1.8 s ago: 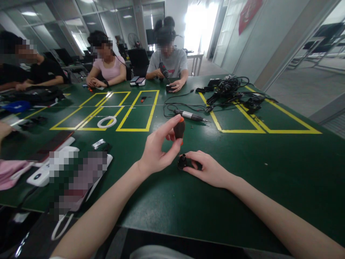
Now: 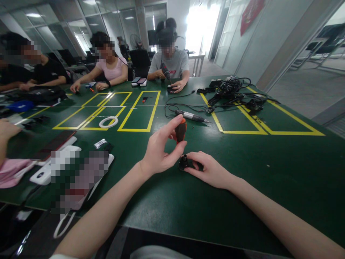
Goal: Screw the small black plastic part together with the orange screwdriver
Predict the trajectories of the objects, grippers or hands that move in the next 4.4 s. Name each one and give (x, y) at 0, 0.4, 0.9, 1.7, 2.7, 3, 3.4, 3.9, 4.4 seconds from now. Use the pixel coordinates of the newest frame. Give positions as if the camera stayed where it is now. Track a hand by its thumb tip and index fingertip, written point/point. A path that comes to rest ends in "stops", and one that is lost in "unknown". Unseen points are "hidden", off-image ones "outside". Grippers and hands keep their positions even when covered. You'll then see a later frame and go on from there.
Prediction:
orange and black screwdriver: (181, 137) (171, 133) (170, 159) (167, 169) (169, 155) (170, 149) (168, 139) (169, 139) (172, 141)
small black plastic part: (189, 163) (189, 162) (191, 160) (196, 163) (196, 158) (194, 160) (193, 162) stops
left hand: (184, 143)/(184, 117) (177, 133)/(167, 109) (176, 157)/(181, 145) (193, 158)/(199, 154) (174, 141)/(177, 140) (171, 131)/(173, 131) (165, 120)/(161, 119) (166, 125)/(164, 117) (171, 132)/(169, 117)
right hand: (183, 168)/(182, 163) (182, 168)/(181, 164) (190, 165)/(186, 166) (198, 167)/(191, 167) (191, 164)/(190, 160) (187, 166)/(188, 157) (186, 168)/(188, 162) (183, 169)/(190, 164) (183, 169)/(189, 164)

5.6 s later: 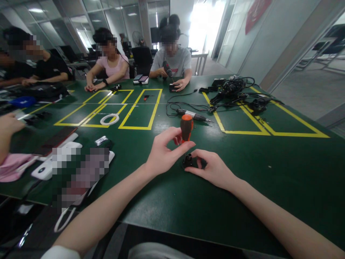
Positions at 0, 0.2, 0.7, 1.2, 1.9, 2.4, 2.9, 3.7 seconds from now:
left hand: (195, 144)/(193, 132) (197, 144)/(196, 140) (192, 138)/(195, 138) (193, 141)/(196, 140) (184, 134)/(194, 140) (193, 141)/(195, 139) (188, 135)/(193, 140) (189, 138)/(190, 140)

